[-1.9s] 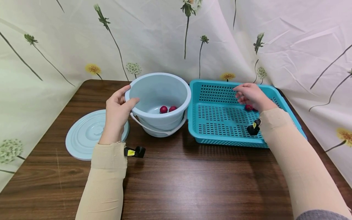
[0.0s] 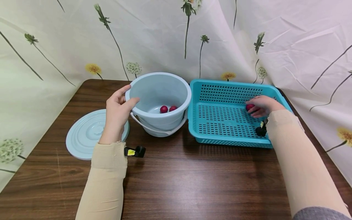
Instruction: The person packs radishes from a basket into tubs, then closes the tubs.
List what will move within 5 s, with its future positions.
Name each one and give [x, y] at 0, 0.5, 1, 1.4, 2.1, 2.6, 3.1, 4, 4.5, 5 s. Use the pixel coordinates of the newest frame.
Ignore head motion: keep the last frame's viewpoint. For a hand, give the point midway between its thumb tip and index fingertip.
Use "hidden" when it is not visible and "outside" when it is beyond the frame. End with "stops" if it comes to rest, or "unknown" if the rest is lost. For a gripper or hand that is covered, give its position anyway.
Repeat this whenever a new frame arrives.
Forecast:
red radish: [250, 108] [249, 109] [249, 112] [249, 111] [242, 96] [235, 85] [224, 78] [193, 84] [180, 85] [171, 83]
right hand: [239, 103] [239, 105] [238, 109] [236, 109] [231, 94] [225, 83] [215, 76] [185, 81] [173, 82] [163, 80]

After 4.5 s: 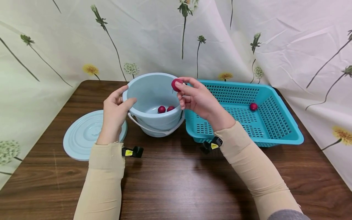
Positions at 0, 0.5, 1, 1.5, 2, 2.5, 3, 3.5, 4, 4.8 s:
red radish: [177, 85] [168, 83] [168, 87] [149, 112] hidden hidden hidden hidden hidden hidden
right hand: [170, 83] [161, 80] [160, 84] [161, 86] [167, 82] [195, 71] [216, 67] [227, 69] [234, 69] [237, 72]

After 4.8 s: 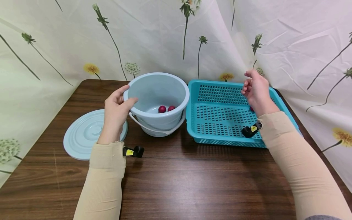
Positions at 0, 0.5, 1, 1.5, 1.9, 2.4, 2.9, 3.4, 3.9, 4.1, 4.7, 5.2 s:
red radish: [252, 109] [252, 109] [252, 109] [252, 109] [252, 109] [254, 108] [253, 109] [253, 107] [252, 108] [250, 107] [247, 94] [243, 83]
right hand: [239, 73] [244, 76] [248, 81] [245, 92] [244, 100] [243, 105] [243, 107] [243, 110] [241, 111] [241, 110] [235, 94] [231, 84]

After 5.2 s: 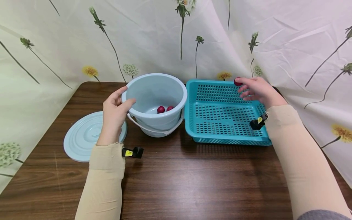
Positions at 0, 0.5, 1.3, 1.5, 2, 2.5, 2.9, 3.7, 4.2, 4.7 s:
red radish: [238, 82] [230, 70] [205, 74] [198, 77] [186, 88] [183, 93] [183, 95] [177, 93] [175, 94] [173, 103]
right hand: [228, 83] [219, 72] [196, 74] [190, 78] [181, 91] [178, 96] [177, 98] [171, 95] [168, 96] [168, 95]

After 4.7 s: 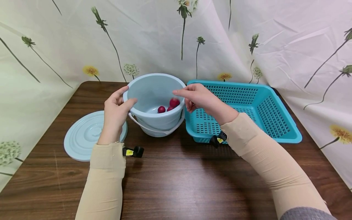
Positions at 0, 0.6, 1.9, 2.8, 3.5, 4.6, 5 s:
light blue round lid: [96, 136] [96, 136] [96, 136] [96, 136] [105, 134] [106, 136] [104, 131]
left hand: [125, 92] [123, 90] [76, 95] [55, 107] [74, 113] [69, 112] [66, 110]
right hand: [169, 95] [170, 93] [133, 113] [118, 132] [121, 135] [120, 134] [112, 136]

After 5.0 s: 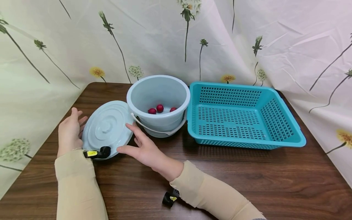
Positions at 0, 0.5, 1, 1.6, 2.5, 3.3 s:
light blue round lid: [108, 130] [102, 118] [103, 106] [124, 95] [154, 92] [160, 95]
left hand: [73, 109] [59, 101] [54, 90] [70, 83] [107, 83] [119, 86]
right hand: [116, 135] [111, 136] [119, 124] [146, 101] [178, 81] [184, 81]

